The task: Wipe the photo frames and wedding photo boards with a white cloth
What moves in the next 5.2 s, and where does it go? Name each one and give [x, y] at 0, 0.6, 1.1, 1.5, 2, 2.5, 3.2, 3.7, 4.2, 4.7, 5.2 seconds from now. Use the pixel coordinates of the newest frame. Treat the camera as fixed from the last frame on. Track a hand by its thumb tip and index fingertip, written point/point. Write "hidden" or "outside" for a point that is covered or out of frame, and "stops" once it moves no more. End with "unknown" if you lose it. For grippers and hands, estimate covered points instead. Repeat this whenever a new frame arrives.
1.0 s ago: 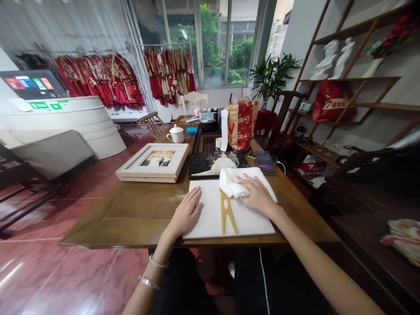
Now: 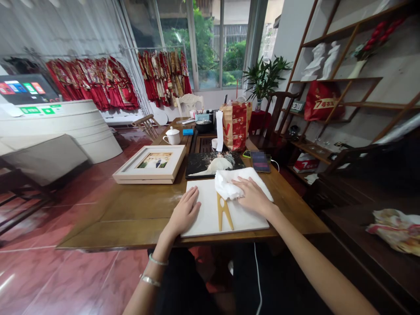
white cloth: [236, 184] [235, 182] [235, 231] [234, 188] [239, 219] [228, 199] [225, 201] [227, 225] [222, 187] [216, 184] [224, 184]
left hand: [199, 203]/[201, 190] [199, 203]/[201, 191] [198, 202]/[201, 190] [198, 202]/[201, 190] [196, 201]/[202, 191] [194, 200]/[199, 190] [192, 198]/[197, 187] [199, 203]/[201, 193] stops
right hand: [240, 199]/[229, 184] [230, 194]/[223, 181] [249, 253]/[220, 232] [226, 203]/[218, 185] [258, 234]/[230, 221] [223, 220]/[209, 200] [216, 221]/[206, 203] [244, 244]/[221, 222] [221, 201]/[211, 187] [219, 192]/[212, 187] [228, 194]/[219, 183]

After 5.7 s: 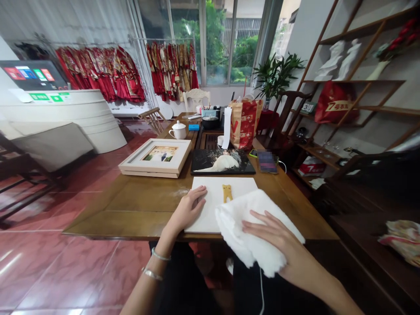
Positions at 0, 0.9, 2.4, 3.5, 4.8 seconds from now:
white cloth: [255, 227] [251, 226] [245, 223] [246, 208] [236, 186]
right hand: [265, 247]/[242, 227] [264, 249]/[238, 228] [254, 244]/[226, 221] [259, 231]/[232, 210] [232, 204]/[221, 186]

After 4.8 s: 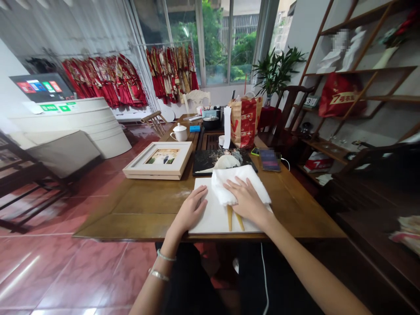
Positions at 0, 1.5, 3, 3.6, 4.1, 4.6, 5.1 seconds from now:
white cloth: [238, 186] [248, 184] [239, 214] [214, 177] [230, 206] [250, 191] [238, 225]
right hand: [234, 204]/[223, 186] [256, 200]/[243, 183] [256, 236]/[228, 213] [214, 184]/[208, 179] [223, 231]/[209, 207] [255, 210]/[237, 190] [249, 247]/[221, 228]

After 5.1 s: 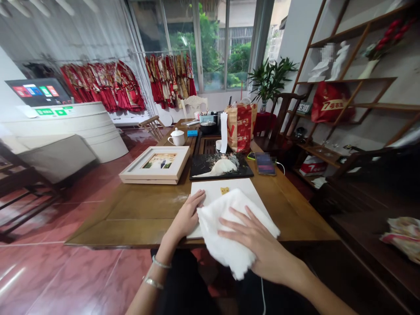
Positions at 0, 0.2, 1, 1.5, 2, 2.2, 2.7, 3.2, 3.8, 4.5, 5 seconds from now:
white cloth: [234, 229] [241, 220] [252, 216] [244, 189] [247, 202] [237, 181] [251, 232] [237, 181] [242, 205] [241, 232] [238, 188]
right hand: [245, 251]/[217, 232] [260, 239]/[232, 221] [262, 235]/[240, 213] [251, 209]/[233, 189] [261, 220]/[240, 198] [242, 193]/[233, 180] [266, 257]/[234, 225] [240, 194]/[231, 181] [256, 222]/[237, 199] [255, 255]/[225, 233] [232, 204]/[223, 187]

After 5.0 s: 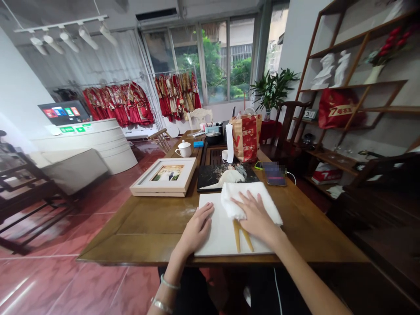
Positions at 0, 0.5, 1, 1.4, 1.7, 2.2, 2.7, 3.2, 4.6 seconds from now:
white cloth: [248, 200] [258, 230] [248, 200] [260, 246] [249, 210] [246, 216] [249, 203] [243, 223] [229, 194]
right hand: [244, 218]/[232, 199] [271, 256]/[246, 231] [239, 216]/[231, 200] [269, 282]/[237, 245] [255, 231]/[234, 209] [252, 246]/[226, 221] [252, 221]/[237, 201] [236, 252]/[220, 223] [230, 203]/[225, 200]

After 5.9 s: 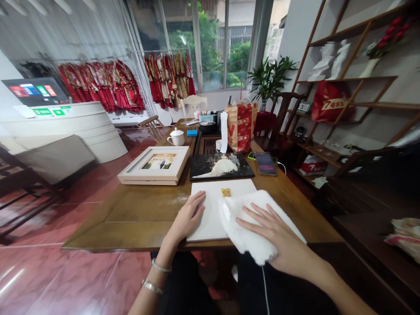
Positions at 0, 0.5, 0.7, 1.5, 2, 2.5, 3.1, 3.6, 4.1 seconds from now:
white cloth: [256, 225] [239, 189] [244, 230] [245, 194] [245, 198] [237, 198] [230, 186] [232, 233] [224, 224]
right hand: [265, 248]/[237, 221] [246, 207]/[226, 189] [261, 254]/[228, 224] [251, 214]/[234, 193] [250, 215]/[230, 195] [235, 219]/[219, 198] [223, 196]/[216, 187] [220, 262]/[208, 226] [205, 244]/[204, 217]

